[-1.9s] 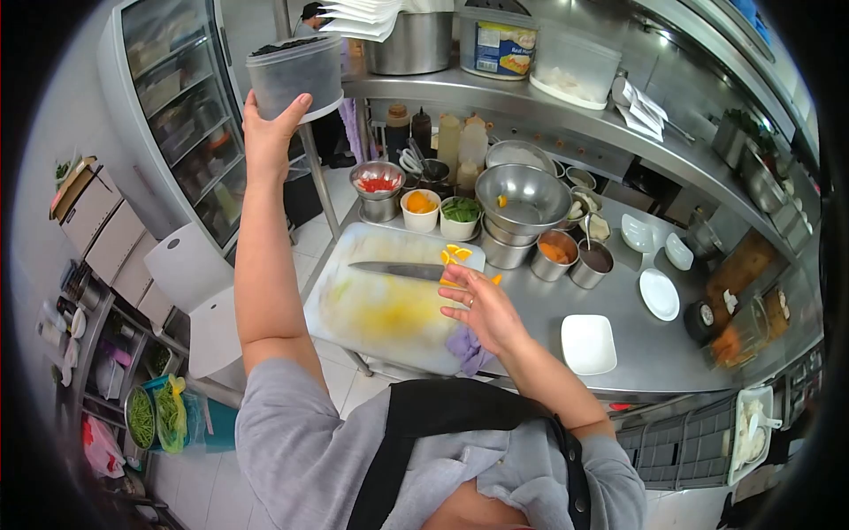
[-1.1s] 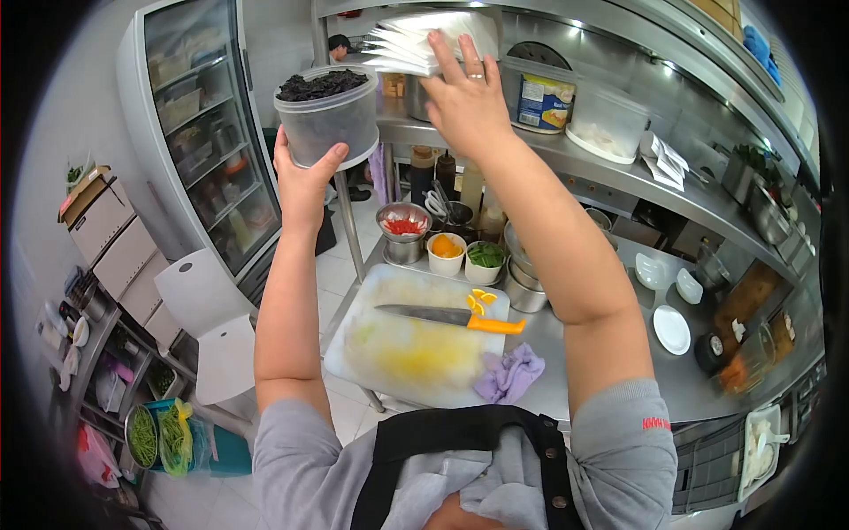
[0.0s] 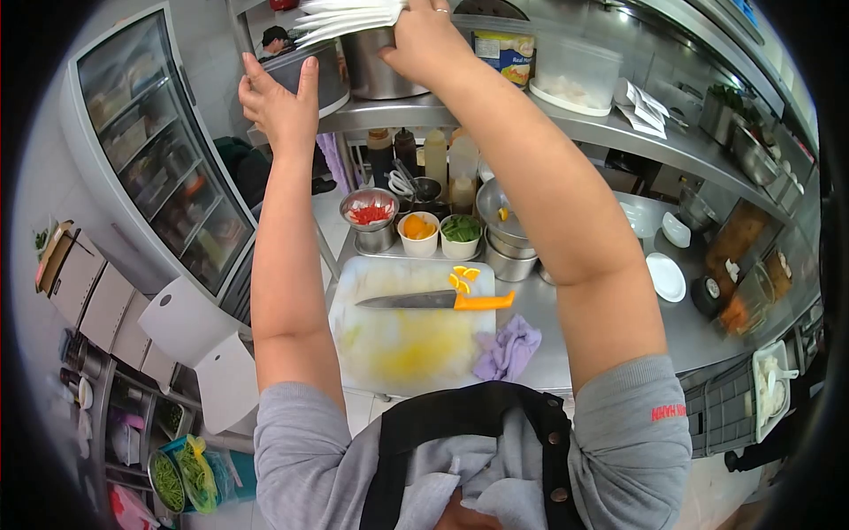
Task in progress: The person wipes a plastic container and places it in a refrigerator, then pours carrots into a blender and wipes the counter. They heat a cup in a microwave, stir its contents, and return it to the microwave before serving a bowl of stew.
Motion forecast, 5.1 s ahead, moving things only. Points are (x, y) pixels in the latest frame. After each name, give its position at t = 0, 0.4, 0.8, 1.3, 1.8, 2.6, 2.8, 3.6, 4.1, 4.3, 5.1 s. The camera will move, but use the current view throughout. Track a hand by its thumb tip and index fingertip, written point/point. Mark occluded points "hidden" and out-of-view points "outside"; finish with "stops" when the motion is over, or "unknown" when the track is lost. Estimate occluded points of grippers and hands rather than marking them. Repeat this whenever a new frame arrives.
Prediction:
left hand: (318, 62)/(246, 58) (315, 58)/(253, 55) (322, 61)/(266, 52) (315, 56)/(255, 46) (517, 338)/(532, 330) (515, 497)/(524, 492) (504, 520)/(511, 514) outside outside outside (586, 413)/(581, 399)
right hand: (392, 53)/(399, 8) (394, 49)/(403, 11) (409, 97)/(412, 53) (510, 380)/(505, 359) (564, 454)/(556, 440) (558, 512)/(560, 508) outside outside outside outside (628, 461)/(624, 456)

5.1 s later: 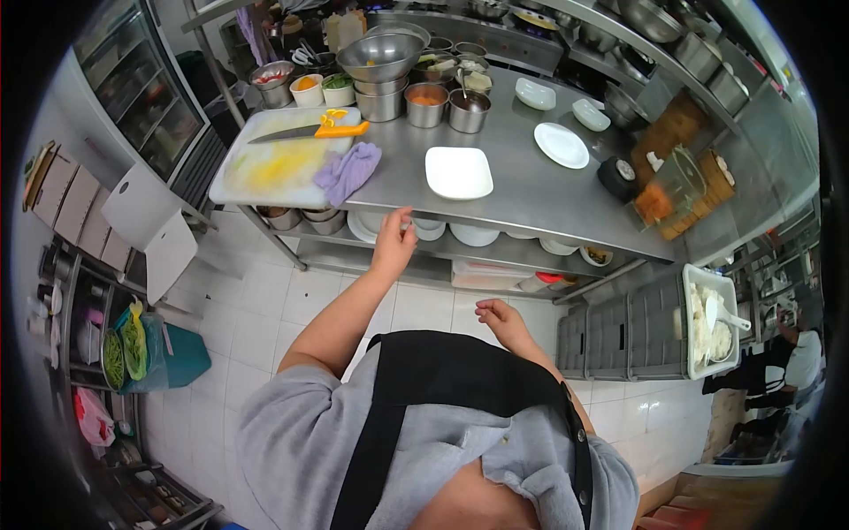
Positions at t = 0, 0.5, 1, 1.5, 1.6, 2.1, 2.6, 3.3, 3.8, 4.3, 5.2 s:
white square dish: (459, 172) (452, 165) (426, 153) (426, 153) (426, 153) (426, 153) (426, 153) (426, 153) (426, 153) (425, 150) (442, 144)
purple cloth: (348, 171) (348, 171) (358, 162) (362, 179) (371, 173) (354, 173) (325, 130) (361, 180) (365, 165) stops
left hand: (412, 226)/(408, 211) (425, 177)/(419, 160) (364, 170)/(357, 155) (368, 168)/(363, 150) (384, 191)/(377, 169) (345, 156)/(350, 157) (338, 142)/(331, 119) (386, 178)/(380, 156) (397, 182)/(389, 157) (397, 158)/(392, 158) (484, 261)/(481, 255)
right hand: (482, 312)/(478, 307) (477, 224)/(472, 220) (479, 192)/(475, 186) stops

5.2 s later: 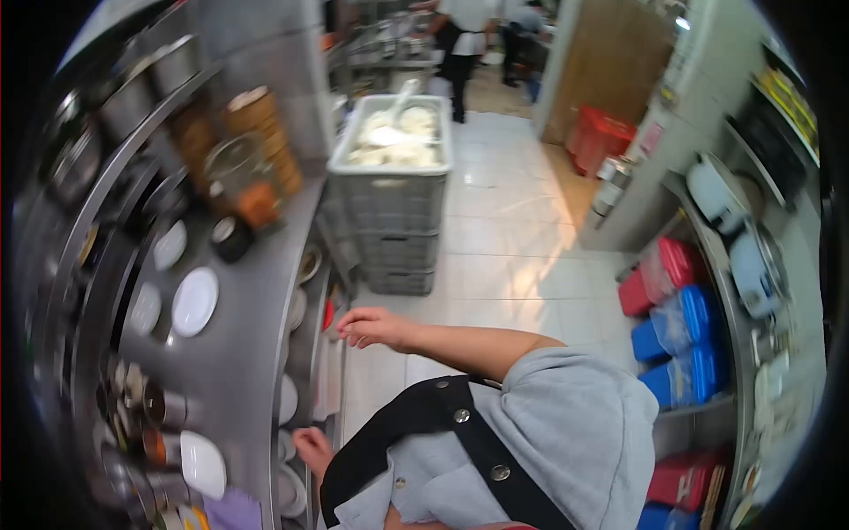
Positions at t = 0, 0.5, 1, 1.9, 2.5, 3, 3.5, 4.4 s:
black microwave door: hidden (760, 151) (760, 151) (760, 151) (760, 151) (765, 139) (751, 127) (737, 117)
left hand: (312, 430)/(305, 431) (471, 359)/(466, 358) (537, 315)/(534, 312) (658, 200)/(662, 201) (728, 165)/(734, 165) (747, 142)/(751, 135) (748, 138)/(747, 120) (735, 122)/(734, 112)
right hand: (348, 331)/(340, 331) (592, 284)/(581, 279) (661, 254)/(656, 249) (720, 199)/(719, 197) (771, 175)/(777, 176) (779, 182)/(788, 187) (772, 147)/(774, 147) (768, 143)/(770, 142)

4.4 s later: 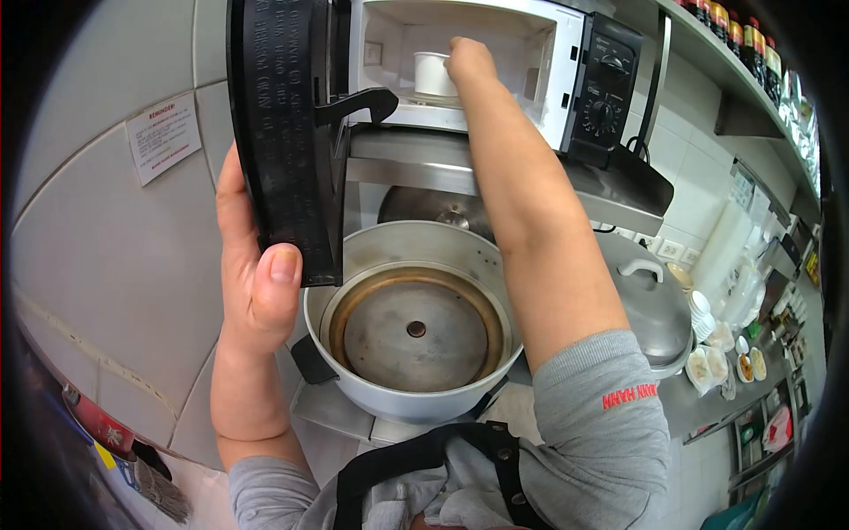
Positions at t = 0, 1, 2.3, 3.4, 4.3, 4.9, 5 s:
white paper cup of orange sauce: (435, 74) (452, 81) (529, 85) (578, 418) (538, 415) stops
left hand: (288, 252)/(250, 132) (461, 109)/(426, 79) (468, 33)/(462, 48) (558, 425)/(549, 405) (532, 437)/(521, 400) (527, 440)/(515, 393) (527, 441)/(516, 393)
right hand: (449, 60)/(453, 52) (452, 77)/(500, 61) (488, 86)/(508, 79) (561, 444)/(586, 407) (533, 439)/(546, 406) (539, 438)/(552, 407) (531, 441)/(543, 414)

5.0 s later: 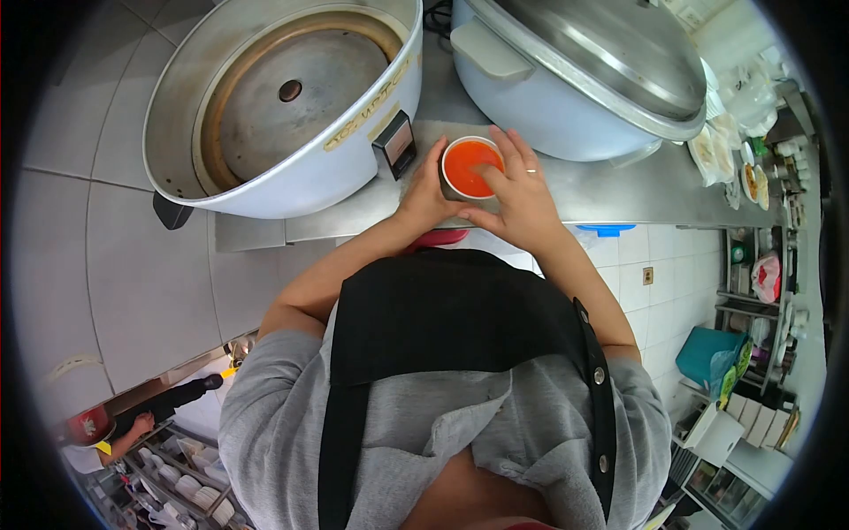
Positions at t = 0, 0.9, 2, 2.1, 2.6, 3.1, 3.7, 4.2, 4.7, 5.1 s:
white paper cup of orange sauce: (474, 168) (474, 170) (477, 166) (475, 167) (476, 169) (492, 101) hidden hidden hidden hidden
left hand: (474, 207)/(443, 138) (469, 213)/(430, 148) (462, 207)/(433, 145) (466, 207)/(429, 139) (477, 208)/(459, 149) (503, 200)/(444, 51) unknown
right hand: (468, 213)/(479, 169) (514, 175)/(495, 169) (718, 436)/(571, 526) (743, 420)/(561, 486) (492, 201)/(519, 138) (544, 192)/(627, 18) unknown

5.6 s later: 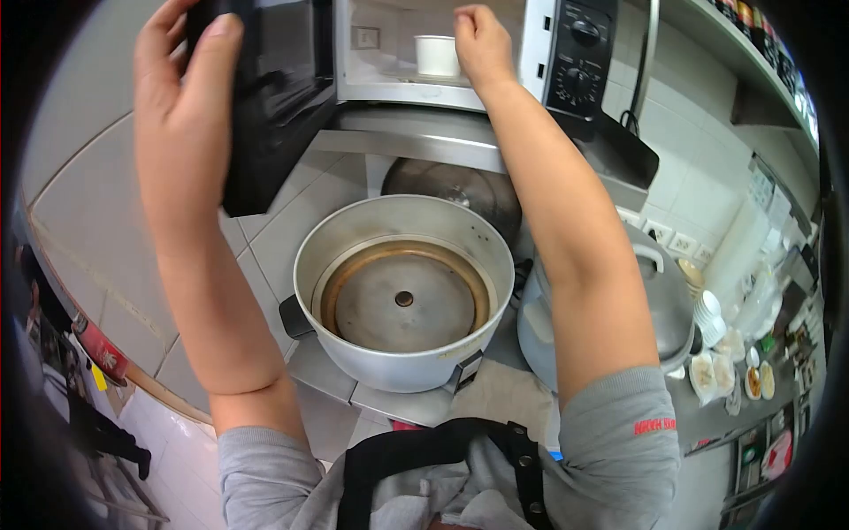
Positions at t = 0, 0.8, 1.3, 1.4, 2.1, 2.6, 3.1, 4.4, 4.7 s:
black microwave door: (272, 90) (437, 47) (437, 47) (437, 47) (437, 47) (437, 47) (437, 47) hidden hidden
left hand: (228, 17)/outside (584, 87)/(571, 71) (586, 84)/(580, 74) (586, 87)/(581, 75) (591, 86)/(564, 77) (590, 85)/(559, 82) (615, 91)/(584, 69) unknown
right hand: (464, 18)/(459, 14) (611, 103)/(613, 102) (612, 106)/(614, 105) (612, 107)/(614, 106) (617, 113)/(626, 112) (616, 125)/(633, 121) (507, 419)/(519, 410) unknown

